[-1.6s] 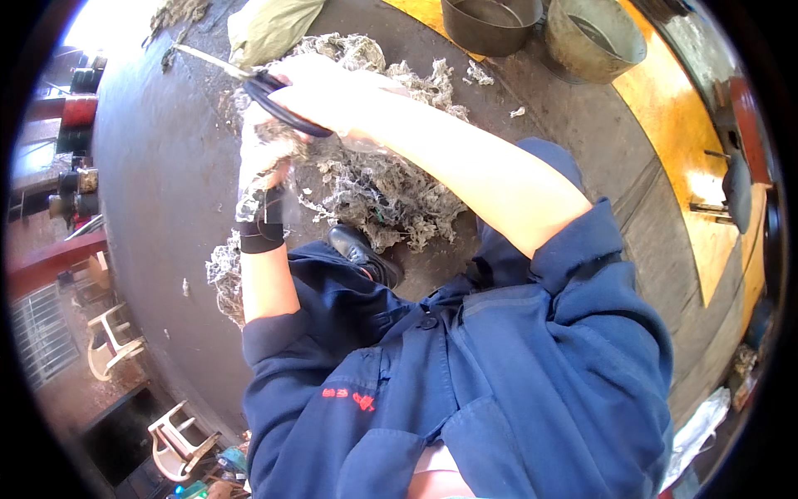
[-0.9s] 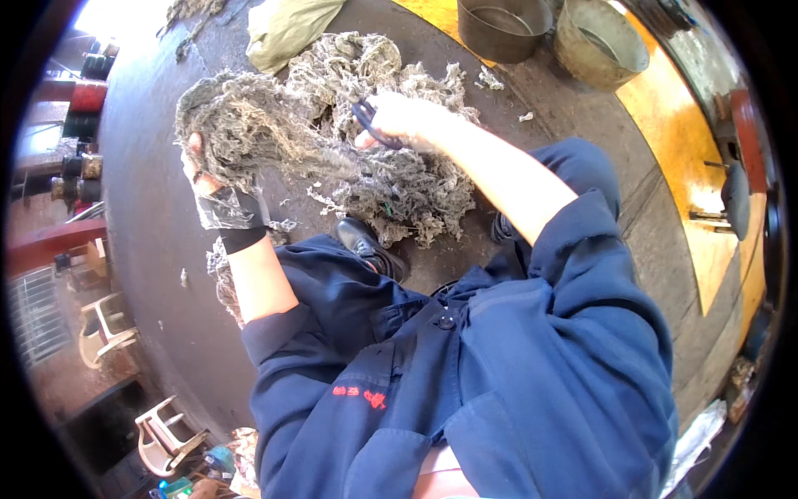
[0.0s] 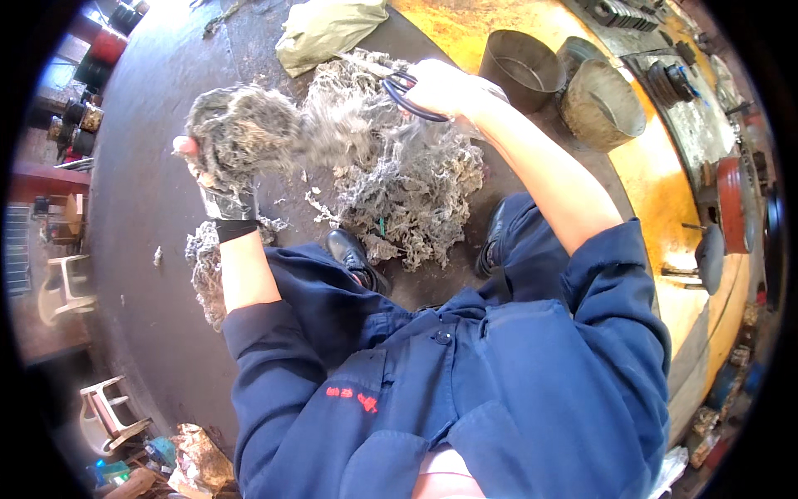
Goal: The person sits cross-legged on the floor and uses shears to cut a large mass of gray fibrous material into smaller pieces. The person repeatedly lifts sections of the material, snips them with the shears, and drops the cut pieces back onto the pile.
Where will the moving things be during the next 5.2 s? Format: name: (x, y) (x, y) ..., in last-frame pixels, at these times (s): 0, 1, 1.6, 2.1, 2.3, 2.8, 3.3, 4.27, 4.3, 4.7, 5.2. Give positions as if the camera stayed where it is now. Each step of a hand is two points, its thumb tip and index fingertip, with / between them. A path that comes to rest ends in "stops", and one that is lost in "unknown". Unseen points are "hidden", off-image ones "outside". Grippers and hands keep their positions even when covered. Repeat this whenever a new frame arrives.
black-handled shears: (397, 85) (405, 56) (394, 88) (438, 136) (429, 181) (415, 179) (418, 169) (477, 90) (479, 91) (508, 67) (550, 79)
large mass of gray fibers: (387, 162) (400, 158) (410, 162) (402, 145) (403, 138) (407, 129) (410, 124) (396, 155) stops
clump of gray fibers: hidden hidden hidden hidden (328, 203) (340, 196) (368, 188) (288, 178) (276, 187) (186, 249) hidden
left hand: (177, 140)/(221, 102) (368, 162)/(368, 106) (403, 176)/(406, 182) (339, 180)/(347, 180) (352, 178)/(346, 183) (353, 171)/(352, 159) (389, 155)/(396, 139) (274, 139)/(273, 137) (259, 141)/(256, 143) (151, 255)/(142, 239) (324, 172)/(320, 162)
right hand: (399, 98)/(410, 101) (393, 90)/(393, 87) (396, 118)/(410, 117) (427, 142)/(447, 165) (417, 172)/(425, 221) (409, 160)/(398, 216) (403, 163)/(422, 203) (457, 84)/(448, 104) (461, 84)/(451, 101) (494, 50)/(482, 67) (551, 40)/(529, 66)

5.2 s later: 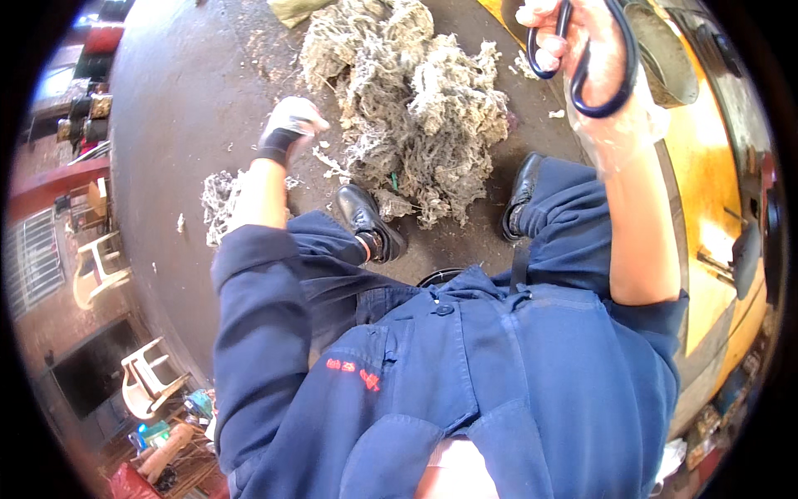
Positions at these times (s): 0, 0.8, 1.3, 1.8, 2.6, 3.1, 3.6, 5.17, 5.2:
black-handled shears: (579, 25) (575, 47) (460, 11) outside outside (490, 73) (401, 188) (406, 166) (405, 166)
large mass of gray fibers: (409, 110) (423, 96) (453, 115) (514, 126) (501, 157) (438, 126) (417, 115) (439, 95) (438, 94)
small clump of gray fibers: hidden hidden hidden hidden hidden (268, 26) (249, 59) (353, 112) (353, 112)
left hand: (323, 132)/(319, 122) (376, 126)/(370, 107) outside outside (429, 87)/(440, 61) (299, 49)/(313, 45) (269, 64)/(297, 65) (345, 124)/(355, 131) (343, 123)/(354, 130)
right hand: outside/(545, 4) (529, 24)/(527, 46) (450, 28)/(462, 43) outside outside (461, 53)/(466, 112) (413, 154)/(369, 215) (387, 160)/(380, 193) (387, 160)/(381, 194)

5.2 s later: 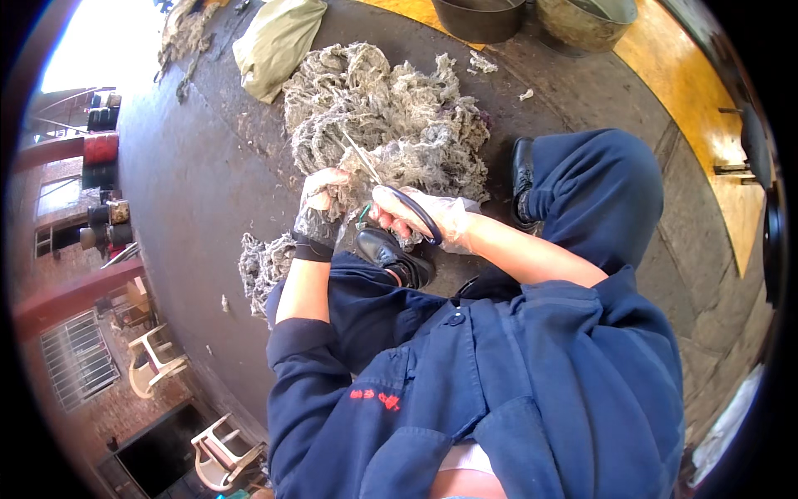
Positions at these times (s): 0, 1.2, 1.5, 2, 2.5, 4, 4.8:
black-handled shears: (389, 192) (394, 188) (396, 188) (399, 187) (403, 187) (380, 195) (442, 19)
large mass of gray fibers: (387, 122) (386, 119) (387, 119) (388, 122) (388, 118) (389, 120) (401, 137)
small clump of gray fibers: (337, 162) (330, 153) (344, 153) (357, 155) (279, 146) (330, 183) (236, 301)
left hand: (332, 174)/(343, 177) (339, 172)/(347, 170) (356, 176)/(364, 179) (371, 182)/(378, 191) (293, 157)/(300, 142) (326, 204)/(341, 203) (221, 306)/(225, 305)
right hand: (369, 192)/(379, 223) (372, 199)/(403, 216) (375, 194)/(407, 218) (379, 203)/(396, 205) (384, 199)/(414, 203) (370, 186)/(392, 225) (414, 30)/(440, 47)

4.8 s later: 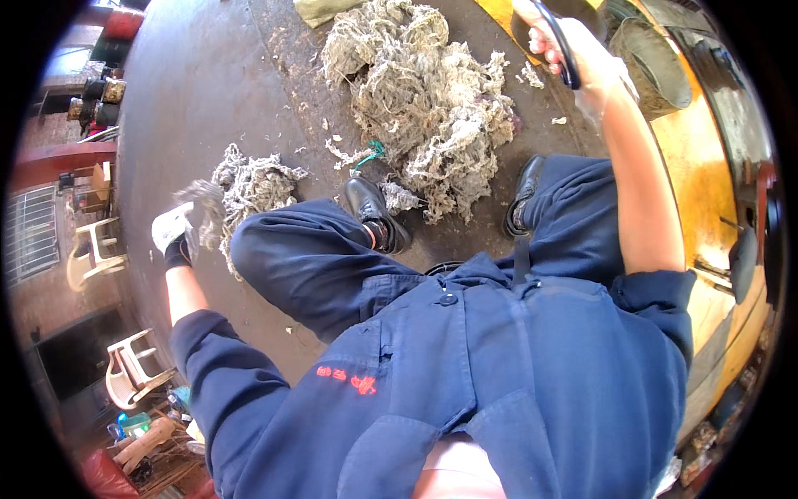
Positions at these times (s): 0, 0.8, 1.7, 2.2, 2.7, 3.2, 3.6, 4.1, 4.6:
black-handled shears: (546, 19) (583, 35) (502, 14) (437, 4) outside hidden hidden outside (458, 110)
large mass of gray fibers: (421, 110) (421, 110) (420, 93) (432, 97) (426, 88) (422, 70) (441, 91) (422, 93) (400, 91)
left hand: (185, 207)/(188, 207) (427, 147)/(416, 104) outside outside (330, 19)/(332, 14) (377, 32)/(385, 37) (436, 43)/outside (306, 71)/(307, 45) (459, 194)/(428, 150)
right hand: (519, 13)/(530, 39) (582, 22)/(564, 34) (476, 26)/(500, 40) (415, 18)/(421, 18) (482, 4)/(493, 3) unknown

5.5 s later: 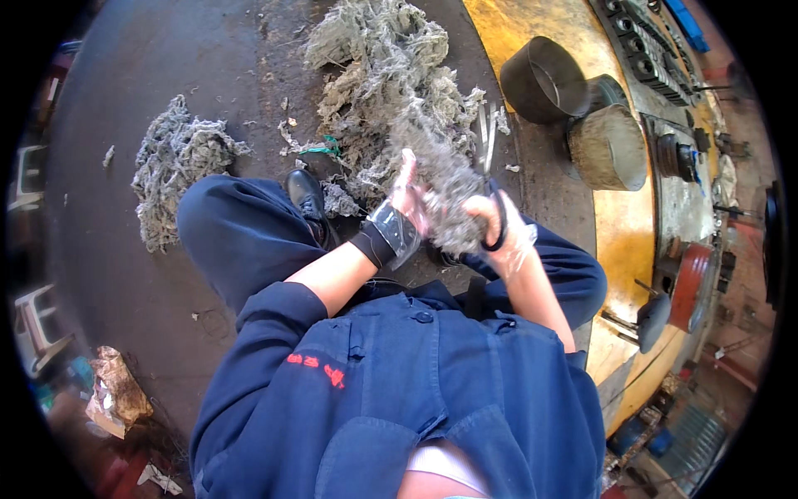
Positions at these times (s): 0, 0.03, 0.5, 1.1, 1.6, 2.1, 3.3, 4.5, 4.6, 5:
black-handled shears: (489, 185) (481, 190) (414, 180) (415, 166) (339, 135) (319, 92) (313, 142) (344, 115) (329, 151) (290, 125)
large mass of gray fibers: (393, 112) (394, 112) (397, 101) (428, 109) (434, 80) (435, 48) (418, 73) (423, 74) (418, 76) (410, 82)
stringy tuft of gray fibers: hidden hidden hidden (253, 107) (251, 95) (254, 83) (237, 111) (239, 114) stops
left hand: (407, 148)/(458, 173) (404, 142)/(451, 165) (409, 165)/(420, 180) (243, 108)/(245, 92) (255, 58)/(252, 48) (251, 40)/(260, 45) (245, 74)/(236, 77) (240, 83)/(235, 88) (240, 85)/(235, 90) (249, 105)/(241, 93)
right hand: (467, 203)/(453, 189) (459, 209)/(448, 197) (405, 198)/(425, 195) (402, 158)/(401, 185) (326, 121)/(323, 165) (320, 66)/(299, 121) (305, 135)/(302, 179) (327, 106)/(330, 148) (316, 143)/(328, 184) (294, 104)/(280, 155)

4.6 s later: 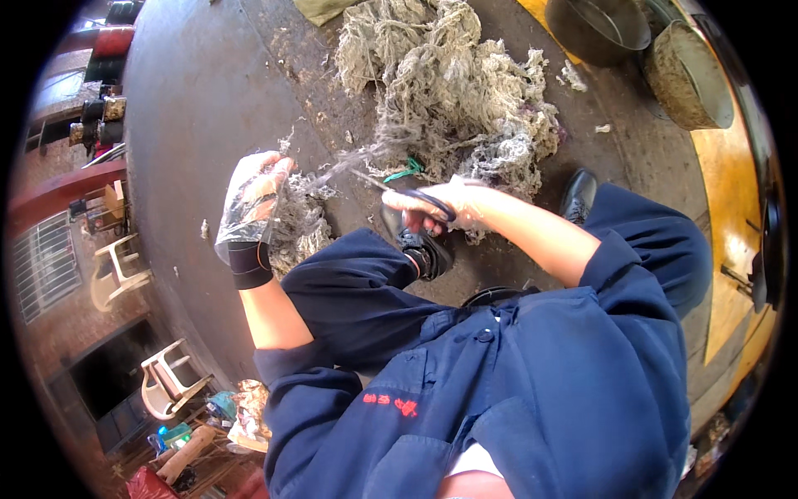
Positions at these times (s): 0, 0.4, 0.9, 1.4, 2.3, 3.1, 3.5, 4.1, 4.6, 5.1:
black-handled shears: (399, 196) (349, 188) (379, 170) (575, 64) (682, 91) (689, 105) (612, 55) (503, 57) (525, 93) (443, 96)
large mass of gray fibers: (449, 100) (444, 106) (428, 112) (417, 172) (463, 106) (460, 103) (524, 127) (597, 222) (415, 117) (418, 71)
stringy tuft of gray fibers: (294, 200) (295, 198) (303, 177) (225, 223) hidden hidden hidden hidden hidden hidden
left hand: (281, 170)/(281, 173) (300, 183)/(289, 171) (321, 160)/(313, 155) (223, 218)/(212, 208) (479, 178)/(465, 165) (398, 136)/(392, 132) (356, 64)/(350, 57) (418, 142)/(428, 133) (498, 199)/(485, 174) (416, 192)/(397, 173)
right hand: (382, 197)/(411, 226) (342, 168)/(353, 217) (372, 130)/(395, 194) (542, 53)/(576, 95) (654, 82)/(645, 92) (668, 100)/(654, 115) (596, 63)/(587, 79) (488, 69)/(503, 84) (512, 113)/(529, 108) (435, 114)/(448, 106)

